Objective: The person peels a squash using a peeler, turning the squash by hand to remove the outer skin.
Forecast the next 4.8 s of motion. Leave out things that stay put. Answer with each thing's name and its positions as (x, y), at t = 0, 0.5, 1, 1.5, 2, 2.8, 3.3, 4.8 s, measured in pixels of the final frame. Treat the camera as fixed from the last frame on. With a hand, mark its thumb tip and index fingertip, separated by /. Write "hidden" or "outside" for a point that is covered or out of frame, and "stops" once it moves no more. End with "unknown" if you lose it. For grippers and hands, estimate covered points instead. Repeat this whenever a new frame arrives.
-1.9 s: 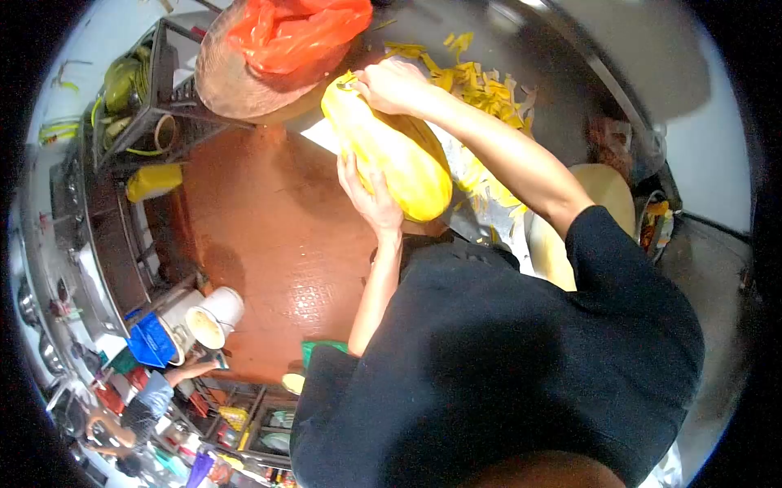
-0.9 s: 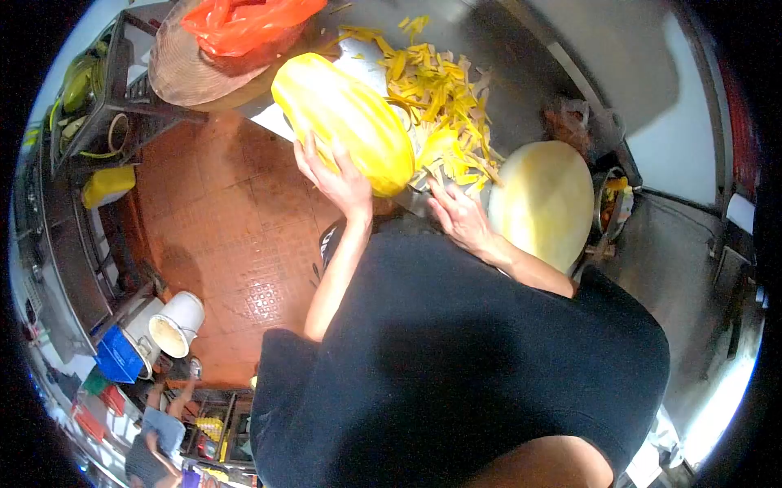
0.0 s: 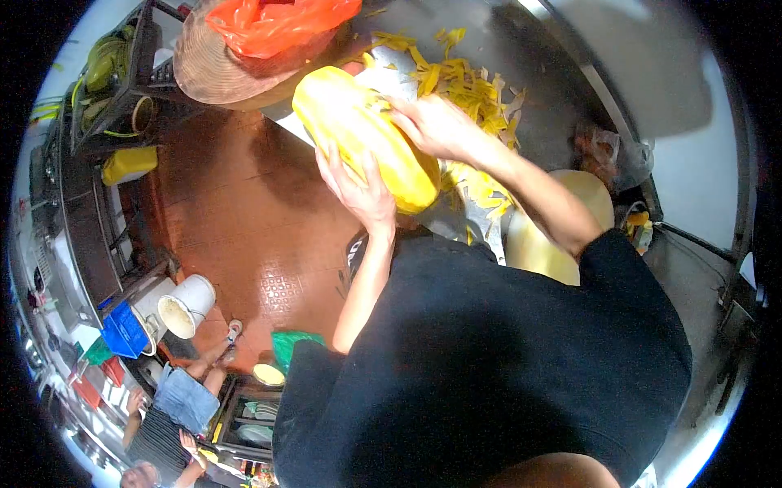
large yellow squash: (367, 138) (366, 138) (363, 133) (369, 131) (378, 135) (375, 143) (386, 136) (387, 133)
metal vegetable peeler: (382, 105) (324, 79) (386, 94) (424, 148) (397, 108) (430, 98) (345, 49) (430, 110)
left hand: (368, 154)/(331, 142) (366, 153)/(332, 138) (364, 151)/(333, 135) (363, 152)/(334, 137) (361, 149)/(335, 134) (358, 149)/(320, 132) (376, 143)/(345, 114) (370, 140)/(342, 108)
right hand: (393, 116)/(388, 106) (338, 83)/(346, 76) (393, 93)/(402, 93) (434, 161)/(431, 139) (409, 126)/(399, 105) (434, 115)/(435, 101) (357, 50)/(356, 56) (441, 117)/(437, 126)

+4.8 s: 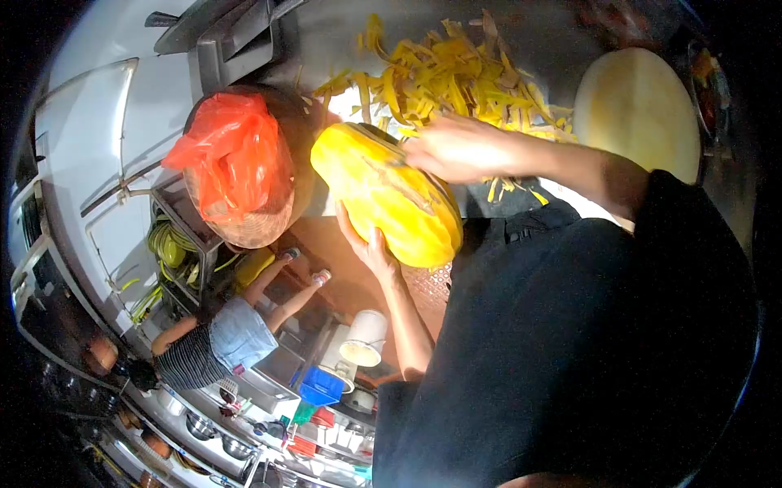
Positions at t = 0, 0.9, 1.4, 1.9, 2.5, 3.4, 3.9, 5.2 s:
large yellow squash: (389, 195) (396, 197) (407, 197) (412, 193) (412, 184) (407, 186) stops
metal vegetable peeler: (398, 159) (469, 186) (424, 133) (365, 122) (415, 115) (368, 113) (433, 156) (382, 125)
left hand: (375, 224)/(342, 202) (379, 216)/(344, 199) (379, 234)/(353, 204) (399, 205)/(363, 196) stops
right hand: (411, 162)/(419, 161) (491, 196)/(478, 179) (430, 146)/(430, 129) (379, 130)/(386, 129) (421, 122)/(448, 126) (378, 121)/(394, 125) (433, 152)/(437, 151) (401, 139)/(407, 137)

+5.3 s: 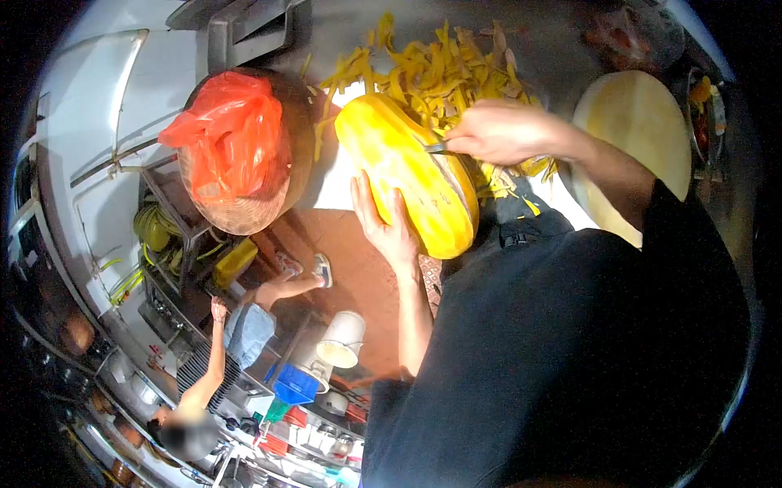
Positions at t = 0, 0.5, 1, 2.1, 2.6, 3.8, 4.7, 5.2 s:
large yellow squash: (408, 174) (410, 177) (399, 184) (403, 194) (395, 199) (398, 197) (410, 179) (409, 177)
metal vegetable peeler: (436, 146) (452, 127) (455, 131) (366, 126) (359, 148) (344, 112) (400, 127) (405, 110)
left hand: (392, 193)/(362, 175) (385, 198)/(355, 180) (361, 215)/(348, 185) (375, 204)/(354, 189) (376, 202)/(351, 190) (379, 195)/(351, 186) (390, 187)/(354, 176) (390, 188)/(355, 175)
right hand: (444, 142)/(461, 146) (472, 136)/(467, 132) (464, 144)/(465, 152) (374, 129)/(393, 127) (372, 157)/(387, 145) (365, 117)/(378, 113) (408, 138)/(426, 143) (418, 112)/(438, 117)

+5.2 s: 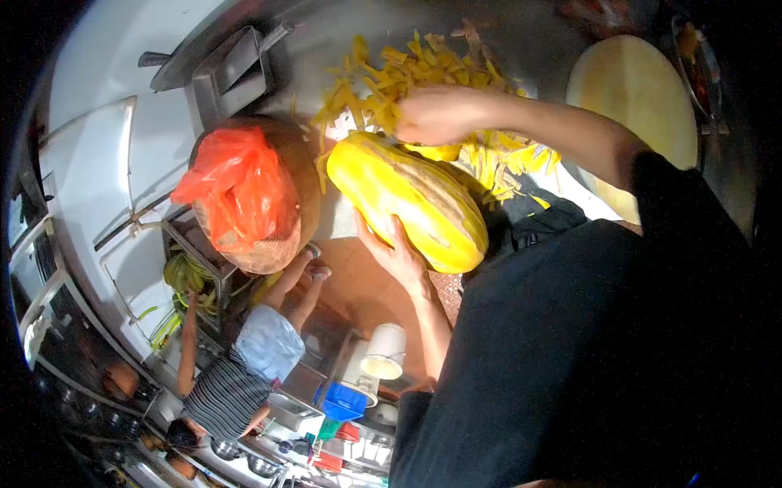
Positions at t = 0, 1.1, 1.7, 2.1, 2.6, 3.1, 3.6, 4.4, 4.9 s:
large yellow squash: (408, 201) (407, 211) (401, 221) (386, 231) (386, 229) (407, 219) (403, 228) stops
metal vegetable peeler: (391, 138) (469, 182) (352, 134) (389, 165) (396, 168) (397, 151) (408, 196) (375, 188) (388, 182)
left hand: (391, 217)/(358, 208) (387, 233)/(356, 219) (384, 252)/(351, 233) (352, 271)/(353, 237) (349, 269)/(345, 237) (367, 259)/(354, 235) (383, 246)/(361, 234) stops
right hand: (403, 138)/(425, 137) (488, 187)/(488, 184) (362, 141)/(360, 138) (403, 167)/(414, 169) (406, 170)/(410, 167) (409, 167)/(408, 142) (427, 210)/(434, 201) (390, 192)/(399, 183) (405, 185)/(410, 178)

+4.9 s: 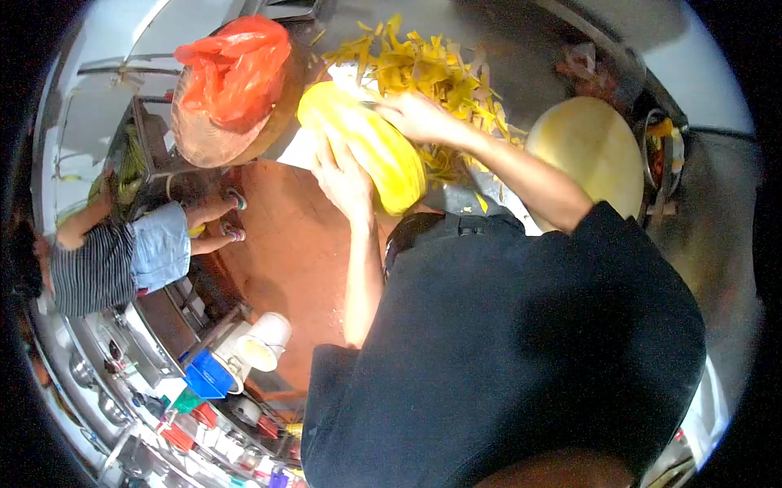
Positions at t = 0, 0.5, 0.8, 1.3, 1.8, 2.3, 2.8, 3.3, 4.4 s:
large yellow squash: (364, 146) (373, 130) (372, 128) (364, 131) (393, 116) (405, 119) (406, 117) (400, 115) (380, 137)
metal vegetable peeler: (368, 105) (340, 100) (484, 114) (420, 109) (447, 158) (466, 167) (472, 136) (448, 110) (427, 110)
left hand: (341, 144)/(324, 138) (340, 151)/(337, 146) (333, 158)/(338, 149) (342, 120)/(317, 116) (384, 113)/(359, 98) (382, 108)/(359, 94) (381, 101)/(358, 89) (382, 93)/(364, 83) (352, 140)/(338, 115)
right hand: (381, 110)/(385, 114) (351, 102)/(359, 95) (492, 126)/(488, 110) (420, 112)/(415, 114) (461, 168)/(456, 155) (477, 177)/(473, 157) (481, 163)/(482, 134) (460, 125)/(456, 118) (439, 122)/(437, 117)

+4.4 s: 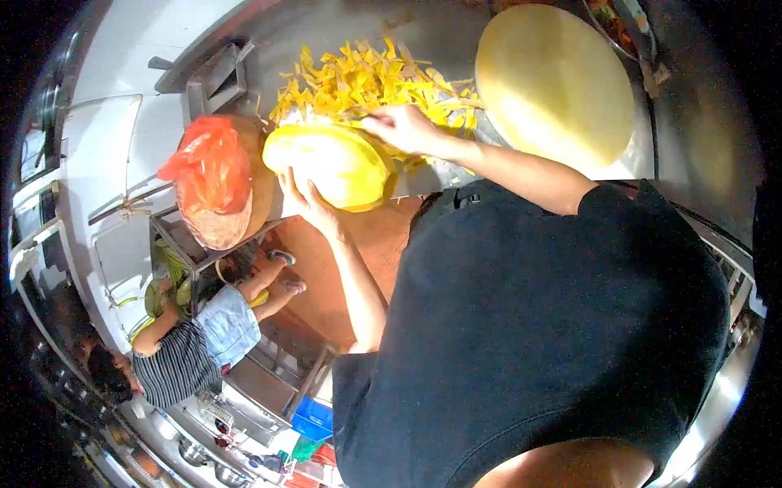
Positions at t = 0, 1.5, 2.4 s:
left hand: (307, 181)/(288, 166) (317, 182)/(296, 169) (270, 128)/(279, 126)

